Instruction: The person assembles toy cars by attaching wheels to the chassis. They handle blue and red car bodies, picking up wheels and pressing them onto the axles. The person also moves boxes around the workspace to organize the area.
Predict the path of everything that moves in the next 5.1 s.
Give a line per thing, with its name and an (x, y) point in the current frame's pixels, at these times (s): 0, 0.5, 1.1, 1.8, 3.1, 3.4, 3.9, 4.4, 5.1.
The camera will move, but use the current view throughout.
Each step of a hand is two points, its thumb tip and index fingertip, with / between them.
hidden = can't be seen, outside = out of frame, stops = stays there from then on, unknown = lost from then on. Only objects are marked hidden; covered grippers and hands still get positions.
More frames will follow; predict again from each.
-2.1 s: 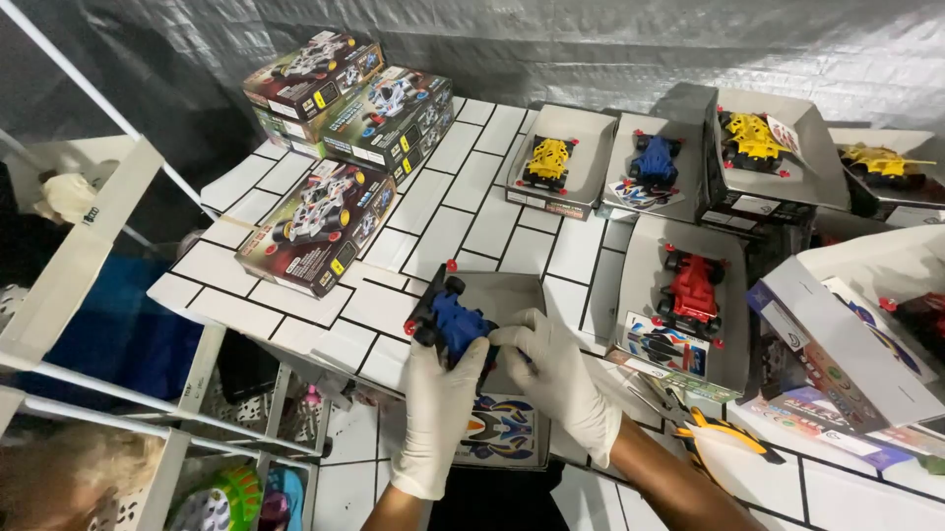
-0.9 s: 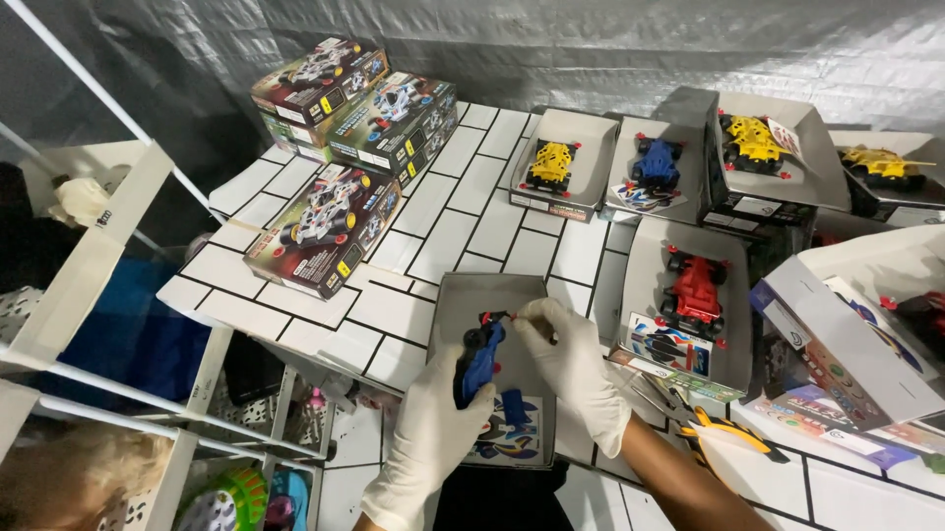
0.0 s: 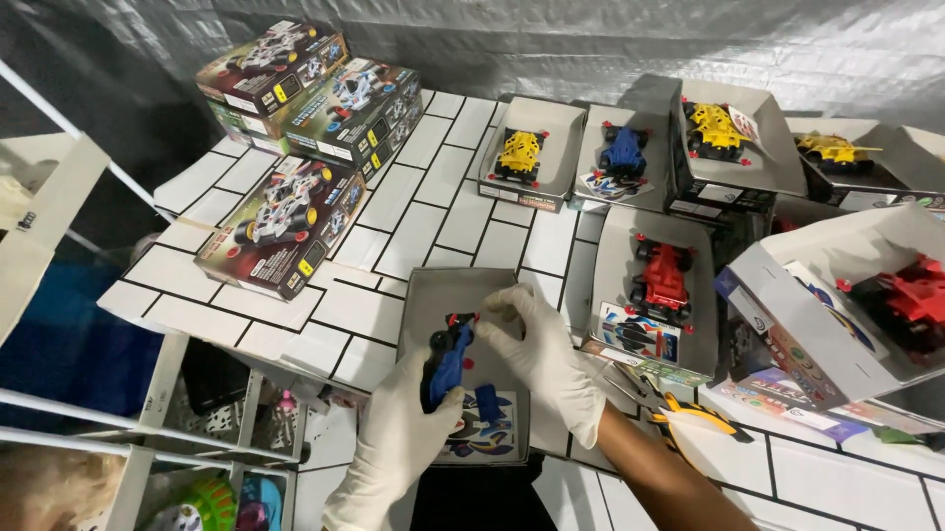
blue toy car body shell: (447, 364) (460, 364) (464, 359) (406, 323) (437, 355) (475, 307) (446, 356) (468, 375) (445, 401)
black toy car chassis: (437, 361) (456, 357) (458, 350) (393, 326) (392, 334) (406, 334) (422, 349) (426, 371) (440, 377)
left hand: (457, 390)/(448, 362) (472, 386)/(445, 372) (470, 391)/(442, 368) (419, 329)/(404, 318) (401, 349)/(377, 331) (420, 351)/(416, 349) (445, 350)/(439, 341) (411, 340)/(427, 335) (447, 354)/(435, 328)
right hand: (479, 328)/(488, 310) (494, 319)/(498, 333) (490, 324)/(498, 331) (461, 364)/(463, 348) (445, 387)/(477, 344) (501, 332)/(494, 290) (492, 378)/(481, 328) (522, 399)/(502, 352) (459, 439)/(468, 403)

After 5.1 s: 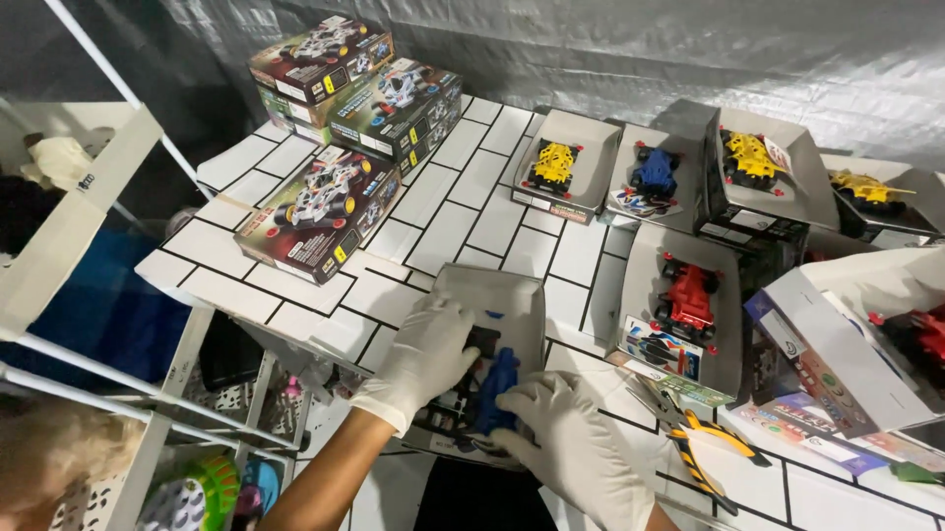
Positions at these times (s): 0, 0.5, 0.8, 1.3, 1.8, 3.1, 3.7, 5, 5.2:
black toy car chassis: (470, 373) (473, 358) (471, 359) (475, 347) (464, 323) (441, 323) stops
small black wheel: hidden hidden hidden (533, 338) (533, 344) (502, 362) (514, 365) (509, 379) (512, 376)
left hand: (479, 351)/(468, 325) (477, 340)/(478, 294) (470, 344)/(473, 342) (478, 313)/(474, 294) (479, 324)/(479, 293) (497, 367)/(490, 374) (511, 371)/(503, 371) (494, 386)/(496, 386) (498, 383)/(499, 383)
right hand: (492, 434)/(501, 399) (500, 342)/(499, 347) (499, 338)/(495, 339) (508, 335)/(508, 329) (518, 356)/(521, 334) (510, 369)/(495, 347) (515, 370)/(515, 363) (512, 384)/(515, 376) (519, 381)/(517, 371)

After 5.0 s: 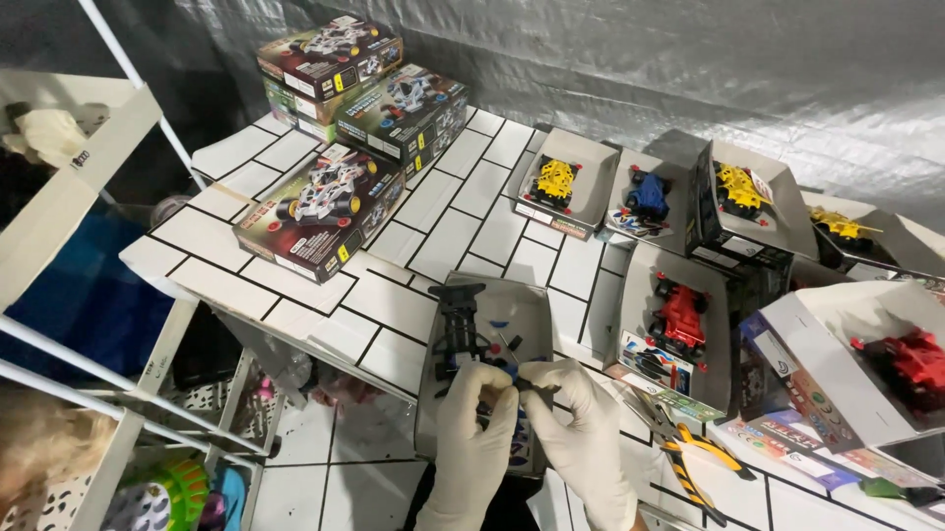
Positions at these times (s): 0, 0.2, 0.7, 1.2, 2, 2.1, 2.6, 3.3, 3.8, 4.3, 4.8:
black toy car chassis: (458, 327) (458, 327) (458, 327) (459, 326) (473, 311) (475, 313) (491, 321) (485, 313) (503, 304) (473, 301) (476, 310)
small black wheel: (523, 385) (526, 382) (549, 370) hidden hidden hidden hidden hidden hidden hidden hidden
left hand: (508, 391)/(511, 392) (512, 388)/(513, 388) (545, 386)/(544, 388) (460, 373)/(443, 350) (460, 353)/(446, 314) (459, 352)/(443, 315) (472, 366)/(473, 312) (474, 355)/(458, 300) (488, 349)/(474, 309) (477, 337)/(462, 320) (500, 350)/(497, 328)
right hand: (525, 390)/(530, 382) (531, 388)/(531, 378) (558, 376)/(564, 377) (509, 344)/(498, 323) (491, 337)/(494, 333) (493, 338)/(490, 328) (491, 332)/(495, 319) (515, 332)/(518, 330) (506, 346)/(506, 340) (518, 348)/(511, 324) (508, 353)/(511, 345)

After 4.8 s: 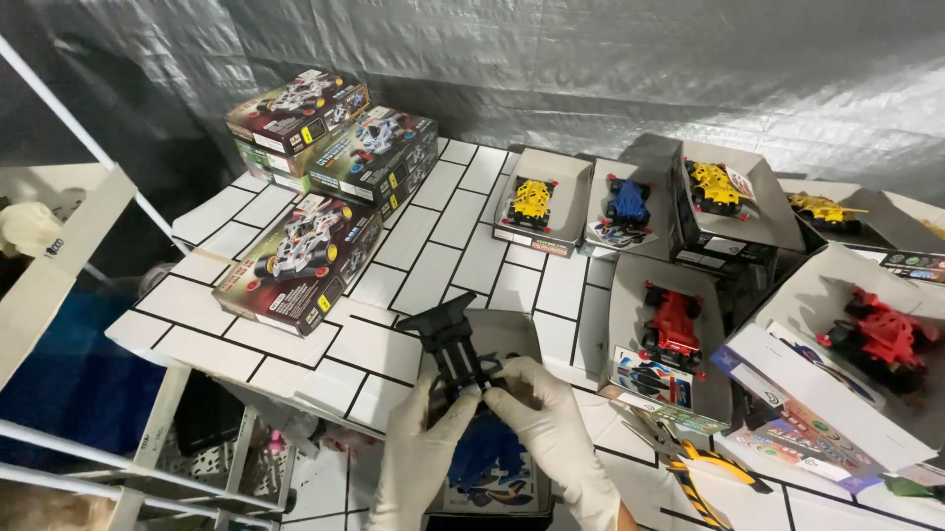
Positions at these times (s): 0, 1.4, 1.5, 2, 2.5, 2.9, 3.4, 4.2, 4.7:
black toy car chassis: (452, 351) (465, 357) (450, 363) (472, 361) (461, 372) (449, 380) stops
maroon toy car kit box: (298, 261) (298, 261) (298, 261) (298, 261) (298, 261) (298, 261) (298, 261) (301, 263) (329, 259)
small black wheel: hidden hidden hidden (553, 388) (548, 404) (517, 418) (510, 403) hidden hidden
left hand: (475, 393)/(473, 368) (430, 410)/(428, 379) (479, 406)/(454, 437) (477, 388)/(450, 423) (466, 382)/(450, 367) (503, 429)/(502, 433) (496, 437)/(486, 437) (253, 281)/(245, 275) (258, 322)/(259, 299)
right hand: (488, 393)/(491, 384) (502, 384)/(493, 392) (487, 397)/(487, 408) (542, 391)/(531, 374) (549, 413)/(535, 392) (519, 424)/(513, 410) (531, 396)/(515, 385) (302, 270)/(327, 263) (379, 298)/(399, 237)

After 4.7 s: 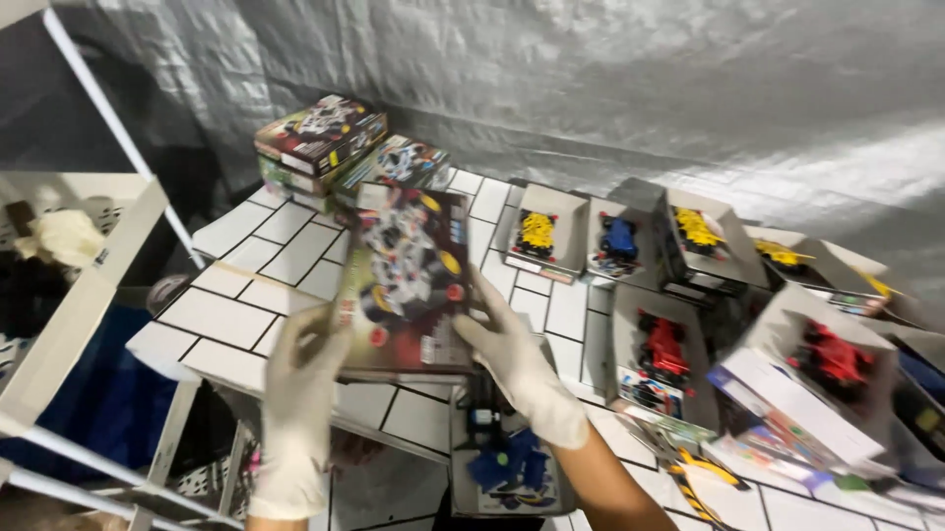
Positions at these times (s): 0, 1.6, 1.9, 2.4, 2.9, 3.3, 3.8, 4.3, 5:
black toy car chassis: (483, 410) (483, 410) (500, 391) (521, 370) (507, 368) (507, 379) (498, 385) stops
left hand: (351, 335)/(347, 315) (524, 430)/(512, 416) (507, 424)/(478, 393) (513, 398)/(508, 375) (505, 392)/(493, 362) (510, 399)/(508, 363) (501, 406)/(499, 377) (505, 407)/(498, 380) (502, 409)/(491, 385)
right hand: (458, 316)/(466, 263) outside/(731, 518) (526, 408)/(539, 404) (528, 374)/(535, 371) (517, 357)/(523, 341) (516, 363)/(507, 346) (514, 374)/(499, 358) (509, 377)/(491, 362) (488, 380)/(493, 373)

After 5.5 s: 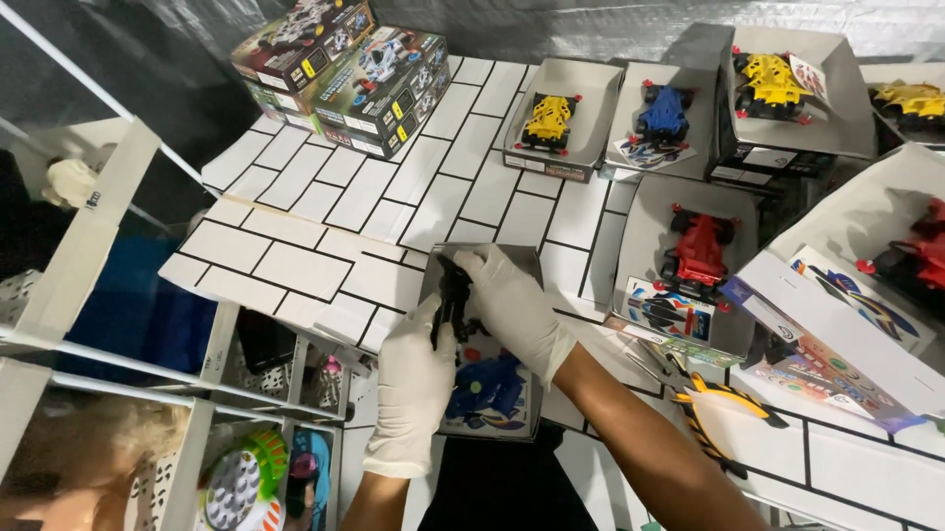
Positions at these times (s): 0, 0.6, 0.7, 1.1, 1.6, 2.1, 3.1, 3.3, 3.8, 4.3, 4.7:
black toy car chassis: (450, 299) (434, 290) (435, 290) (446, 289) (443, 289) (418, 274) (401, 274) (403, 272) (421, 275) (444, 277) (442, 270)
left hand: (448, 321)/(431, 293) (423, 321)/(415, 291) (425, 320)/(416, 291) (439, 323)/(433, 292) (434, 319)/(429, 289) (414, 305)/(403, 284) (419, 279)/(422, 306) (421, 276)/(428, 300) (421, 280)/(421, 269) (446, 274)/(443, 265) (444, 298)/(440, 273)
right hand: (466, 280)/(459, 265) (464, 286)/(459, 281) (463, 286)/(458, 273) (455, 287)/(466, 289) (458, 288)/(462, 289) (448, 296)/(444, 293) (441, 294)/(439, 249) (445, 292)/(444, 252) (489, 260)/(479, 251) (458, 284)/(467, 262) (457, 276)/(464, 261)

